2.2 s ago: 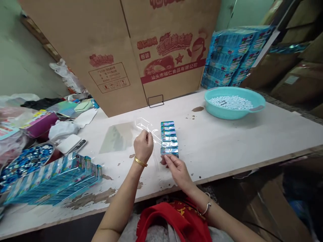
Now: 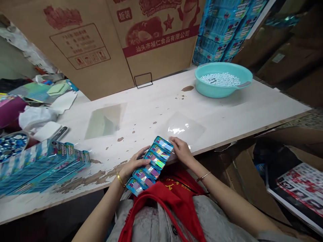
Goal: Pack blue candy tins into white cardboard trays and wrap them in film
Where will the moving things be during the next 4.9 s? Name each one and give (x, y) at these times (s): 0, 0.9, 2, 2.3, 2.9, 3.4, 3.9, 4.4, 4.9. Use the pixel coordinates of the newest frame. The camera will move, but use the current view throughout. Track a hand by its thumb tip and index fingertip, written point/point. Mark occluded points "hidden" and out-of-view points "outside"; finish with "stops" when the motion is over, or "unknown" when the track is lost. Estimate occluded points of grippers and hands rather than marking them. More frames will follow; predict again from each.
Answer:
tray of blue candy tins: (150, 166) (162, 165) (159, 150) (162, 150) (157, 145) stops
clear film bag: (183, 132) (186, 129) (181, 123) (182, 121) (178, 123) (180, 122) (180, 118) (172, 120) (168, 124)
left hand: (149, 161)/(151, 147) (161, 165)/(161, 144) (157, 144)/(161, 138) (160, 145)/(161, 137) (160, 131)/(162, 125) (164, 124)/(160, 127) (162, 124)/(159, 129) (157, 127)/(154, 132) (151, 131)/(149, 136)
right hand: (172, 141)/(168, 142) (174, 137)/(170, 137) (176, 129)/(170, 128) (177, 128)/(171, 128) (181, 143)/(178, 133) (182, 133)/(182, 138) (182, 134)/(180, 138) (177, 137)/(176, 141) (174, 142)/(174, 146)

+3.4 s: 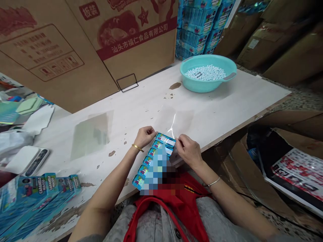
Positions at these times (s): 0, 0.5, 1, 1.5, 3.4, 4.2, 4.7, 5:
tray of blue candy tins: (154, 161) (154, 161) (154, 161) (154, 161) (129, 184) (132, 164) (133, 161) (133, 164)
clear film bag: (173, 128) (173, 124) (165, 127) (162, 132) (131, 181) (132, 163) (133, 160) (133, 164)
left hand: (157, 132)/(153, 136) (155, 133)/(153, 139) (150, 138)/(148, 143) (145, 142)/(143, 148) (140, 211)/(139, 218) (148, 188)/(149, 194) (152, 179)/(145, 179) (114, 170)/(105, 167)
right hand: (178, 140)/(179, 145) (177, 142)/(177, 147) (173, 145)/(173, 150) (171, 151)/(171, 154) (156, 184)/(159, 187) (158, 157)/(157, 158) (155, 155)/(152, 155) (164, 154)/(164, 161)

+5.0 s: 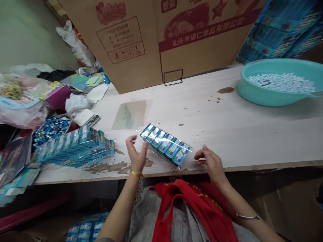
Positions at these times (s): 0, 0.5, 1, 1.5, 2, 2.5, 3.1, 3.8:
tray of blue candy tins: (165, 145) (170, 143) (180, 142) (182, 137) (182, 139) (188, 144) (46, 149) (47, 151)
clear film bag: (165, 145) (170, 143) (180, 142) (181, 138) (182, 140) (188, 144) (48, 148) (47, 151)
left hand: (149, 142)/(141, 137) (148, 137)/(147, 137) (157, 141)/(157, 139) (159, 136)/(158, 135) (158, 133)/(158, 137) (161, 128)/(156, 133) outside outside
right hand: (199, 147)/(195, 154) (195, 146)/(195, 152) (209, 141)/(208, 145) (212, 137)/(212, 143) (215, 137)/(213, 143) (217, 139)/(215, 144) (63, 109)/(79, 113) (52, 126)/(63, 126)

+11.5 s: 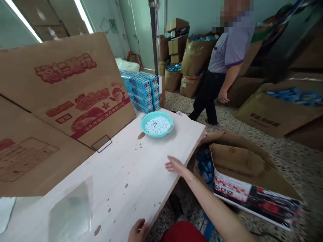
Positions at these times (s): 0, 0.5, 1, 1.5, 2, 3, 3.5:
teal basin of white candies: (157, 125) (159, 131) (160, 164) (163, 165) (171, 167) (172, 171) (166, 176)
narrow metal scoop: (154, 124) (154, 124) (156, 159) (161, 161) (174, 165) (120, 211) (120, 211)
stack of clear film bags: (71, 214) (71, 214) (71, 214) (71, 214) (71, 214) (80, 221) (78, 224)
left hand: (147, 223)/(148, 222) (159, 172)/(157, 174) (158, 159)/(159, 160) (160, 162)/(161, 160) (164, 169)/(165, 168) (100, 218)/(87, 219) (82, 231)/(86, 225)
right hand: (167, 157)/(166, 160) (160, 139)/(161, 138) (170, 181)/(170, 178) (171, 184)/(171, 180) (172, 188)/(174, 182) (168, 203)/(169, 196) (162, 212)/(163, 212)

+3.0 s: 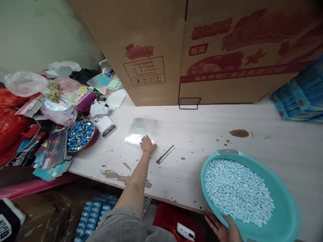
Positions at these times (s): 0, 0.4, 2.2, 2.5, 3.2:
teal basin of white candies: (247, 196) (235, 191) hidden (223, 174) (223, 174)
narrow metal scoop: (166, 154) (166, 154) (166, 154) (166, 154) (166, 146)
left hand: (155, 145)/(149, 137) (144, 140)/(146, 138) unknown
right hand: (222, 215)/(219, 205) (208, 210)/(204, 205) unknown

